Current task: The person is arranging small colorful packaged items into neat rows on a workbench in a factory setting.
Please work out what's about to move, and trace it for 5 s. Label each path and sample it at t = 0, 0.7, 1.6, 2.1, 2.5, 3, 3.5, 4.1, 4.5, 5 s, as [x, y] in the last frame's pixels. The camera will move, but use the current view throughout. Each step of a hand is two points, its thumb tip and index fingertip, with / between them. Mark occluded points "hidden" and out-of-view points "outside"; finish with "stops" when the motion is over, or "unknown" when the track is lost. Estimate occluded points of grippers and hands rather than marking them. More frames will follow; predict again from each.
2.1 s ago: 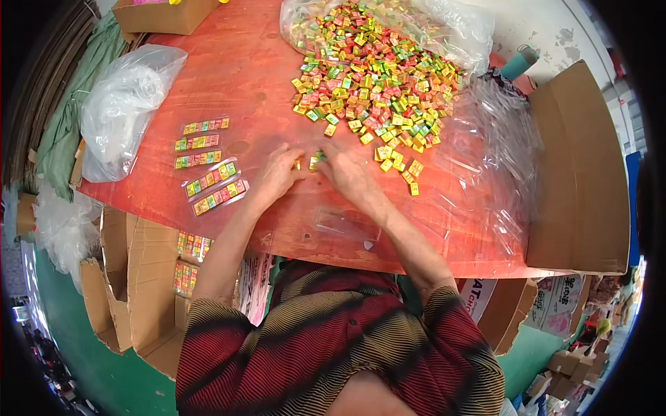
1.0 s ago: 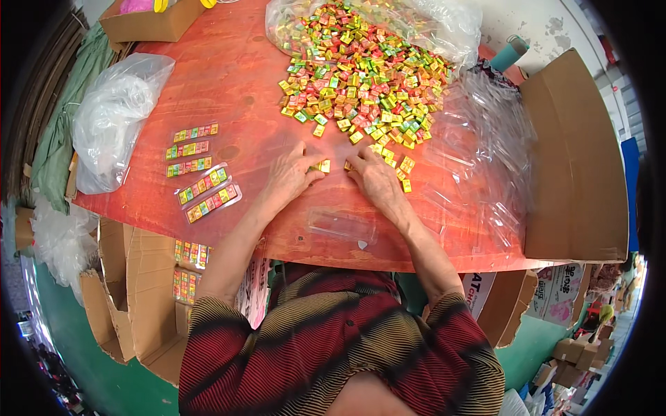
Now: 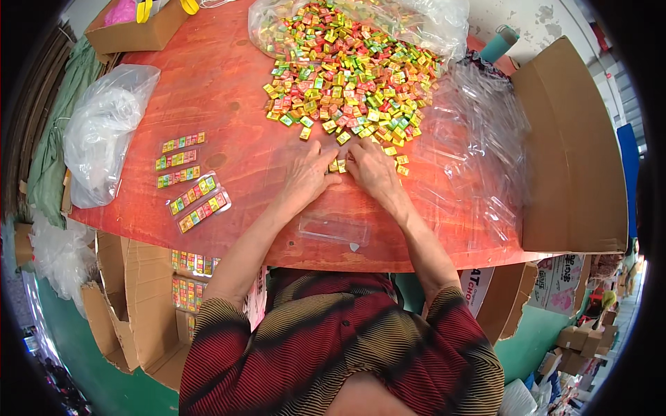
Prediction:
row of colorful small packets: [336, 165] [323, 170] [338, 172] [342, 173] [336, 173] [341, 173] [334, 175] [340, 174] [336, 175] [331, 176]
left hand: [339, 177]/[338, 157] [321, 183]/[321, 162] [340, 187]/[339, 163] [342, 185]/[341, 167] [329, 182]/[334, 153] [340, 187]/[343, 164] [332, 188]/[332, 172] [337, 184]/[336, 167] [330, 183]/[330, 168] [322, 186]/[322, 170]
right hand: [351, 163]/[355, 154] [338, 179]/[339, 164] [381, 171]/[380, 158] [367, 189]/[361, 170] [378, 174]/[378, 159] [354, 184]/[354, 170] [345, 183]/[341, 169] [351, 117]/[356, 113] [360, 155]/[363, 151] [353, 168]/[355, 158]

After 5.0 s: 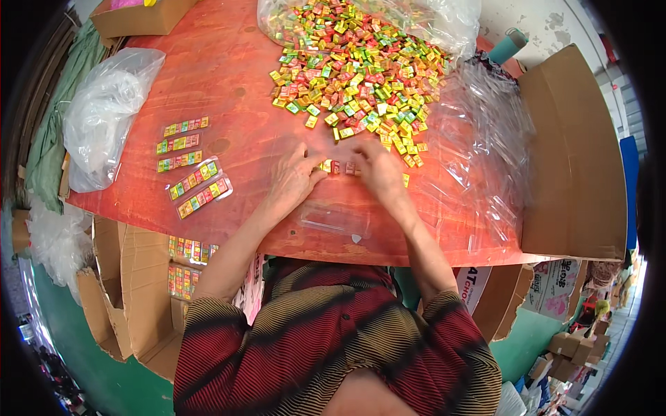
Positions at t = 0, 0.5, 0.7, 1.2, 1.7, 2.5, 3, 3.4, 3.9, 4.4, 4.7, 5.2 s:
clear plastic tray: [335, 219] [335, 219] [335, 219] [335, 219] [335, 219] [329, 214] [291, 224] [231, 218] [196, 200] stops
row of colorful small packets: [333, 166] [332, 165] [334, 165] [335, 167] [335, 187] [330, 214] [287, 224] [237, 215] [202, 197] [195, 202] stops
left hand: [323, 176]/[324, 160] [328, 177]/[329, 159] [331, 178]/[330, 155] [333, 177]/[335, 159] [329, 196]/[332, 178] [336, 249]/[324, 206] [330, 242]/[322, 205] [258, 216]/[235, 192] [207, 194]/[191, 172] [347, 236]/[351, 210] [334, 236]/[332, 215] [349, 159]/[347, 133]
right hand: [356, 159]/[358, 150] [344, 174]/[342, 156] [355, 178]/[357, 154] [348, 181]/[345, 160] [347, 196]/[344, 177] [345, 260]/[353, 219] [324, 252]/[317, 222] [352, 229]/[350, 219] [402, 221]/[407, 207] [424, 203]/[427, 195] [385, 230]/[388, 224] [377, 170]/[391, 150]

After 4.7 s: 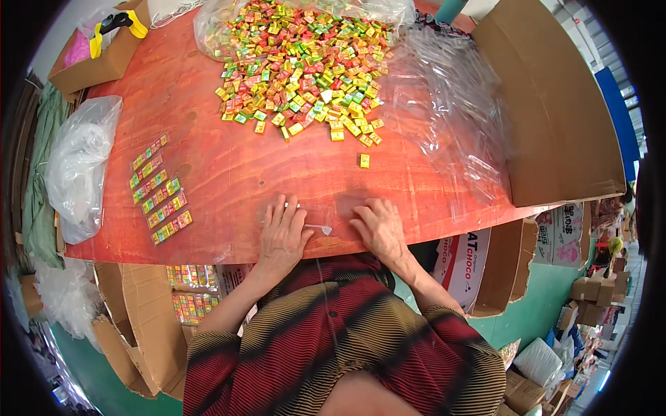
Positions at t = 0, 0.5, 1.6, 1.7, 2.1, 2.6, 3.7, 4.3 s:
row of colorful small packets: hidden hidden hidden hidden [300, 154] [296, 158] [268, 165] [284, 161]
left hand: [312, 233]/[304, 213] [310, 153]/[302, 128] [314, 162]/[306, 142] [311, 162]/[304, 143] [294, 170]/[288, 152] [296, 169]/[286, 154] [277, 173]/[264, 161] [294, 172]/[288, 152]
right hand: [362, 217]/[363, 210] [343, 158]/[351, 135] [303, 123]/[310, 116] [302, 124]/[309, 115] [317, 147]/[319, 143] [307, 156]/[304, 144] [270, 148]/[275, 143] [308, 134]/[305, 130]

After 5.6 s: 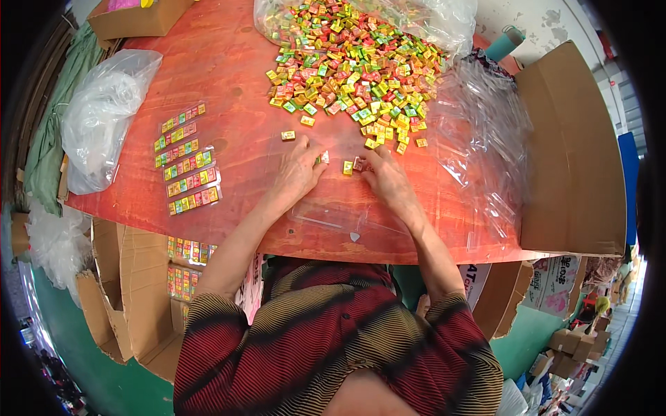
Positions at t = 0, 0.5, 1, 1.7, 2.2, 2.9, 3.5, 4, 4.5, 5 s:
clear plastic tray: [327, 216] [327, 216] [327, 216] [327, 216] [327, 216] [327, 216] [315, 215] [320, 215] [263, 191] [249, 184]
row of colorful small packets: [324, 159] [346, 166] [347, 167] [346, 170] [349, 170] [330, 211] [315, 215] [321, 215] [260, 191] [249, 183]
clear plastic tray: hidden hidden hidden hidden hidden hidden hidden [399, 223] [356, 204] [364, 218]
left hand: [326, 169]/[324, 150] [338, 176]/[338, 155] [343, 179]/[341, 157] [329, 179]/[333, 159] [330, 181]/[334, 157] [321, 215]/[323, 199] [315, 245]/[306, 210] [321, 246]/[314, 208] [305, 218]/[301, 186] [312, 140]/[311, 118]
right hand: [364, 176]/[364, 155] [367, 183]/[371, 151] [356, 182]/[356, 159] [392, 175]/[394, 162] [374, 186]/[380, 166] [352, 226]/[350, 207] [330, 265]/[342, 222] [339, 254]/[349, 218] [360, 224]/[360, 209] [359, 145]/[362, 135]

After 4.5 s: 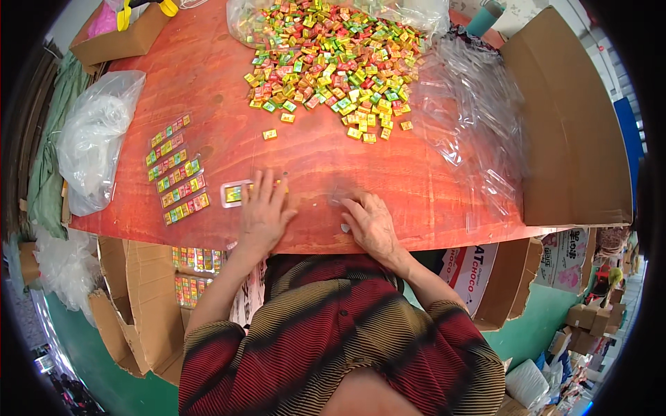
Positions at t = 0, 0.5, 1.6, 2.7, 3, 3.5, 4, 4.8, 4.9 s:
clear plastic tray: [253, 192] [240, 186] stops
clear plastic tray: [344, 196] [354, 208] stops
left hand: [298, 214]/[289, 183] [297, 137]/[293, 115] [329, 149]/[320, 132] [347, 163]/[347, 145] [345, 162]/[348, 143] [345, 165]/[350, 141] [330, 164]/[334, 144] stops
right hand: [352, 215]/[351, 200] [345, 136]/[346, 126] [361, 150]/[364, 138] [373, 160]/[375, 147] [363, 164]/[368, 146] [367, 168]/[367, 150] [369, 169]/[367, 150] [355, 147]/[357, 132] [350, 123]/[355, 109]

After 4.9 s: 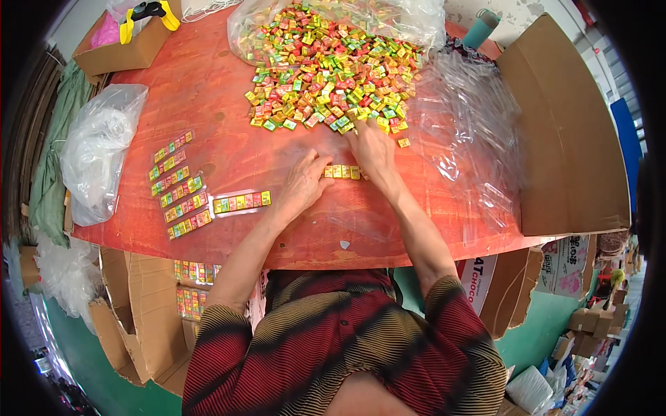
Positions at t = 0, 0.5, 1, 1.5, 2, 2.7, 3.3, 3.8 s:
row of mostly yellow small packets: [342, 172] [343, 172] [325, 177] [333, 173] [324, 172] [344, 173] stops
left hand: [334, 183]/[331, 160] [332, 184]/[331, 163] [323, 187]/[319, 172] [319, 188]/[314, 172] [322, 184]/[319, 164] [335, 187]/[335, 168] [343, 182]/[343, 165] [332, 183]/[332, 167]
right hand: [349, 140]/[355, 126] [336, 138]/[345, 129] [300, 150]/[308, 145] [304, 151]/[305, 140] [331, 178]/[325, 156] [335, 121]/[339, 119] [350, 165]/[351, 139] [358, 181]/[357, 159]

